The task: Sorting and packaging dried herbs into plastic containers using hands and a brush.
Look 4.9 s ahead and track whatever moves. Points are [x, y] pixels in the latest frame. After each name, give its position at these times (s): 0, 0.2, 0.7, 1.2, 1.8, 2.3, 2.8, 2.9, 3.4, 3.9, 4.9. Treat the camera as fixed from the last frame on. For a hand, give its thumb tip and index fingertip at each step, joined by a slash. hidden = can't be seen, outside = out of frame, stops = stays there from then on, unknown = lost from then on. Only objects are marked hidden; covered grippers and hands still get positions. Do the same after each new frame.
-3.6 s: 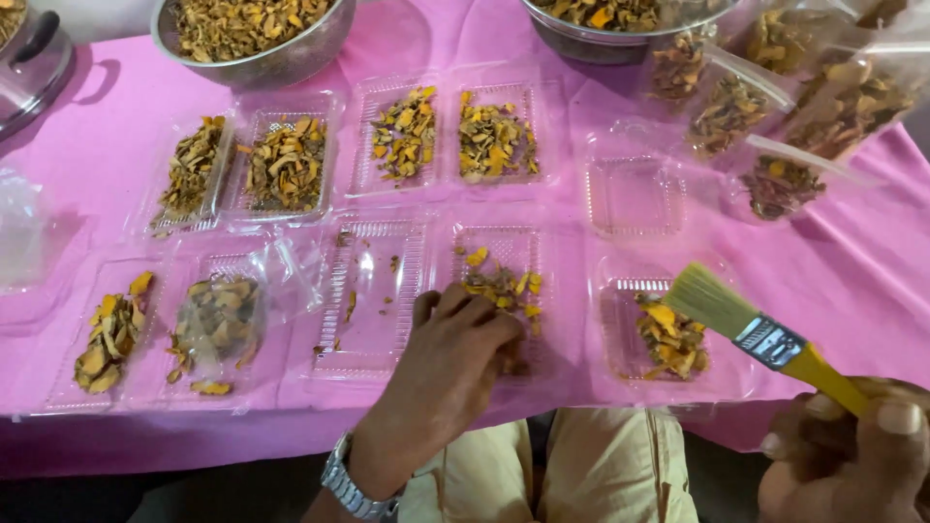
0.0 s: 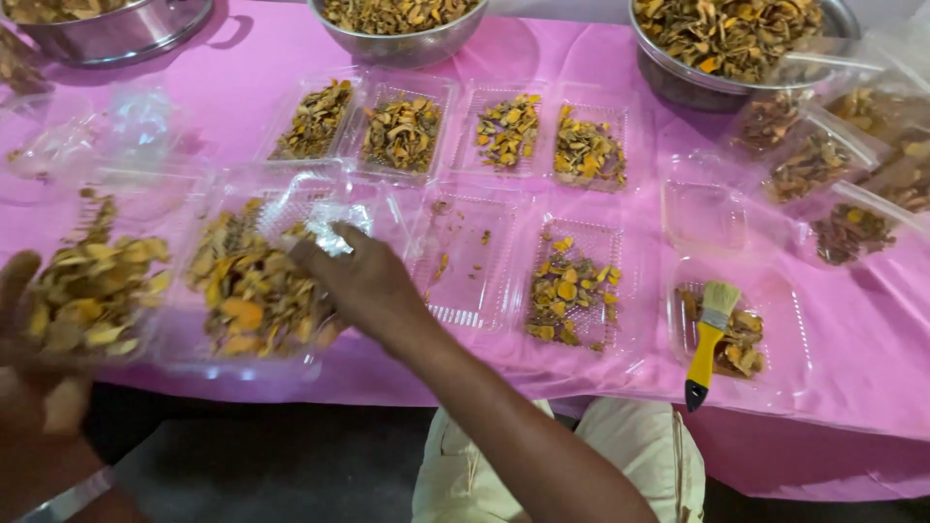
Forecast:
yellow-handled paintbrush: [708, 343] [708, 343] [708, 343] [708, 343] [708, 343] [708, 343] [819, 339] [824, 347] [663, 338] [693, 354] [866, 387]
open clear clamshell container of dried herbs: [182, 276] [249, 247] [282, 193] [354, 115] stops
left hand: [26, 287]/[48, 252] [97, 260]/[114, 237] [175, 227]/[157, 179] [253, 99]/[251, 97] [449, 151]/[449, 158] [545, 285]/[574, 277] [576, 289]/[584, 284] [584, 286]/[588, 279] [584, 277]/[586, 277] [586, 294]/[603, 287] [569, 286]/[599, 265]
right hand: [286, 247]/[330, 228] [342, 230]/[380, 200] [385, 177]/[415, 158] [448, 108]/[461, 98] [716, 151]/[698, 143] [698, 407]/[662, 365] [805, 354]/[819, 337] [818, 353]/[833, 333] [693, 372]/[690, 352] [731, 374]/[716, 363] outside/[888, 384]

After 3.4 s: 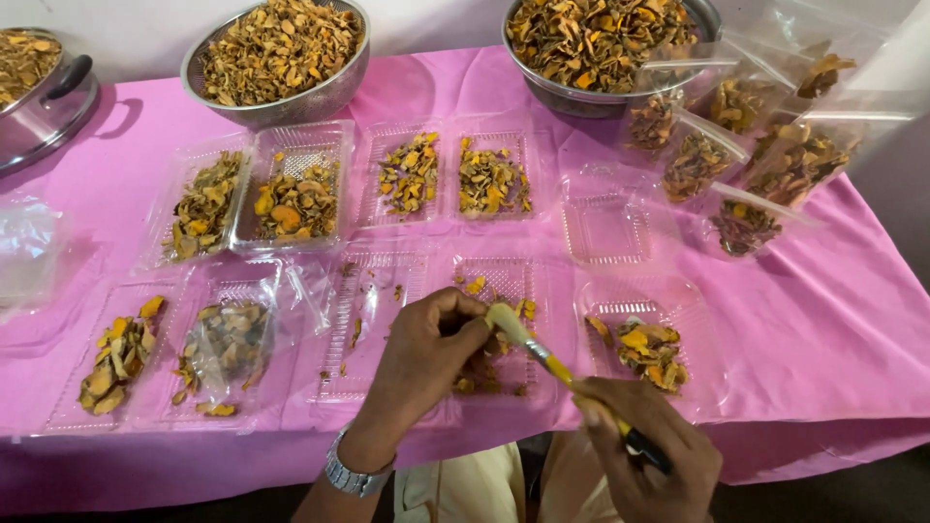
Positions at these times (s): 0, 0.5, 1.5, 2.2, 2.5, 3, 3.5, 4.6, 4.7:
yellow-handled paintbrush: [570, 381] [593, 400] [768, 399] [578, 393] [617, 404] [825, 416] [744, 405] [739, 392] [813, 397]
left hand: [491, 325]/[494, 324] [495, 344]/[509, 334] [486, 331]/[512, 304] [490, 318]/[500, 300] [501, 328]/[508, 313] [638, 340]/[648, 326] [476, 358]/[495, 332] [572, 348]/[560, 333] [648, 341]/[630, 338]
right hand: [597, 418]/[594, 395] [623, 422]/[613, 409] [828, 405]/[787, 392] [610, 419]/[602, 397] [652, 421]/[636, 403] [900, 434]/[843, 412] [812, 419]/[778, 403] [791, 399]/[758, 386] [888, 414]/[837, 399]

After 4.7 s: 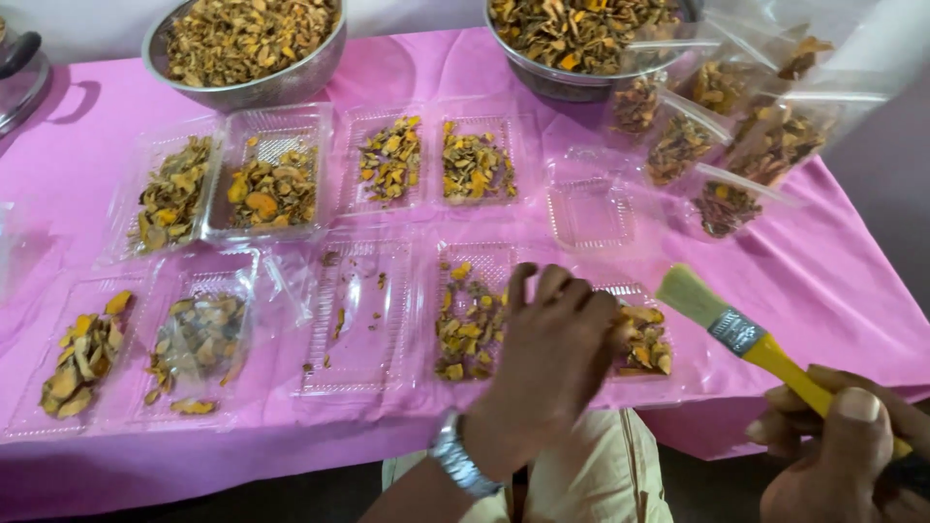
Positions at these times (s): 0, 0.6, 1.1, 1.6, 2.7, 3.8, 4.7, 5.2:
yellow-handled paintbrush: [788, 370] [706, 364] [583, 381] [584, 393] [480, 273] [511, 286] [553, 331] [586, 356]
left hand: [629, 323]/[612, 321] [444, 355]/[467, 327] [469, 333]/[480, 321] [472, 331]/[481, 307] [459, 395]/[450, 355] [455, 396]/[447, 360] [456, 394]/[443, 361] [423, 357]/[446, 325]
right hand: [859, 384]/[810, 372] [763, 367]/[735, 353] [607, 407]/[594, 380] [599, 412]/[591, 385] [474, 291]/[465, 261] [514, 311]/[503, 279] [562, 363]/[544, 322] [593, 381]/[587, 341]

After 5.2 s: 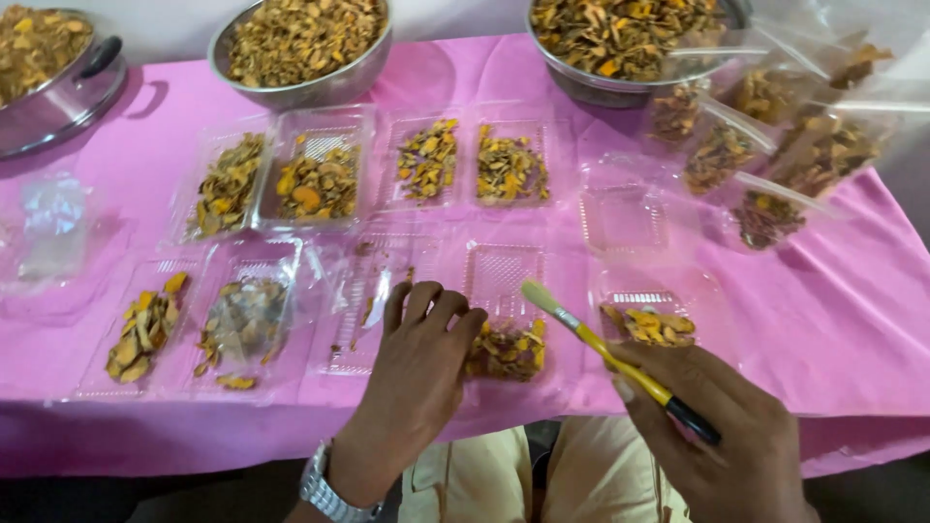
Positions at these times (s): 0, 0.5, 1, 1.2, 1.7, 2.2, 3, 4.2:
yellow-handled paintbrush: [618, 362] [640, 371] [611, 379] [589, 378] [670, 399] [849, 426] [745, 399] [877, 429]
left hand: [453, 353]/[478, 323] [455, 339]/[480, 337] [499, 320]/[505, 311] [487, 316]/[502, 304] [530, 308]/[533, 292] [626, 326]/[652, 333] [509, 349]/[525, 337] [660, 342]/[662, 347]
right hand: [623, 387]/[620, 347] [648, 401]/[647, 362] [622, 407]/[623, 375] [601, 413]/[604, 376] [710, 406]/[693, 399] outside/[893, 432] [807, 421]/[783, 401] outside/[912, 432]

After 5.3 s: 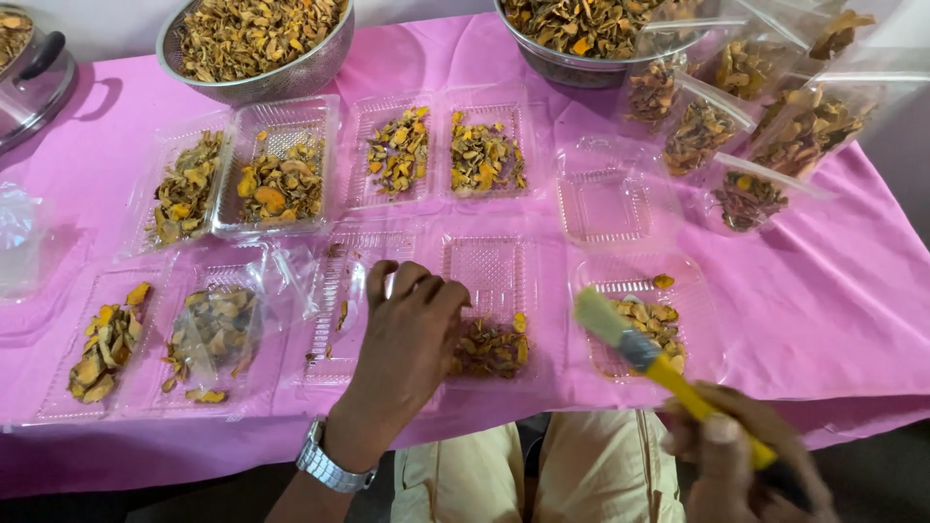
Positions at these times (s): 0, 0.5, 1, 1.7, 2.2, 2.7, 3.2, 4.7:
yellow-handled paintbrush: [683, 389] [597, 396] [809, 418] [769, 394] [758, 396] [592, 390] [807, 409] [734, 396]
left hand: [446, 317]/[461, 310] [490, 318]/[496, 307] [615, 335]/[611, 335] [497, 364]/[518, 322] [515, 350]/[513, 341] [501, 309]/[506, 303] [613, 324]/[610, 323] [494, 317]/[491, 314]
right hand: [721, 409]/[690, 389] [634, 422]/[618, 395] [877, 456]/[843, 416] [834, 429]/[800, 393] [819, 430]/[795, 398] [629, 425]/[617, 388] [862, 446]/[834, 405] [784, 424]/[757, 395]

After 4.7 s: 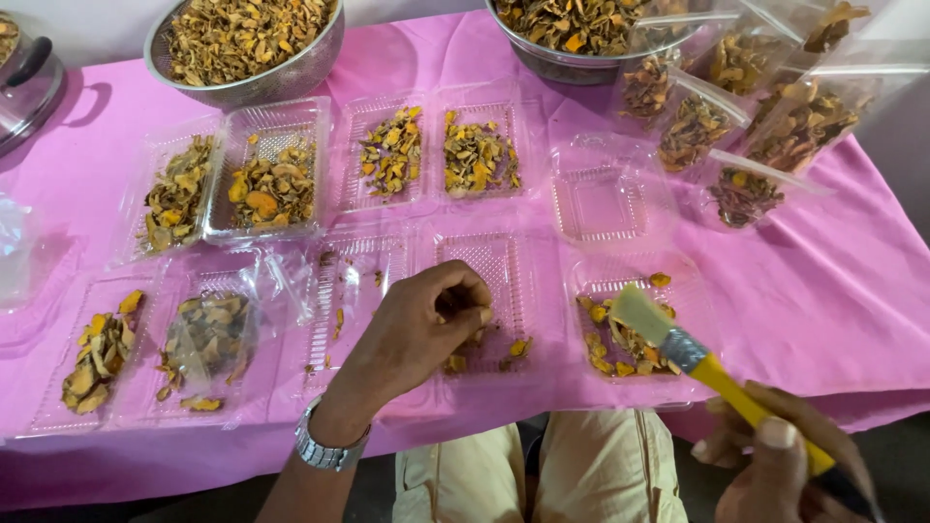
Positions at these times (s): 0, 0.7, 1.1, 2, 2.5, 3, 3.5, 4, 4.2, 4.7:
yellow-handled paintbrush: [731, 392] [600, 386] [801, 393] [764, 380] [739, 390] [585, 378] [592, 377] [811, 405] [815, 407] [785, 395]
left hand: [489, 316]/[485, 314] [499, 304]/[499, 293] [623, 323]/[620, 325] [428, 338]/[468, 326] [463, 345]/[464, 339] [481, 319]/[490, 298] [491, 320]/[499, 298] [618, 330]/[612, 316] [624, 336]/[608, 339] [480, 346]/[498, 309]
right hand: [781, 420]/[754, 390] [638, 412]/[618, 384] [857, 426]/[829, 387] [822, 413]/[795, 376] [787, 413]/[762, 380] [611, 407]/[599, 376] [621, 398]/[604, 373] [879, 429]/[830, 400] [882, 431]/[835, 400] [856, 416]/[814, 391]

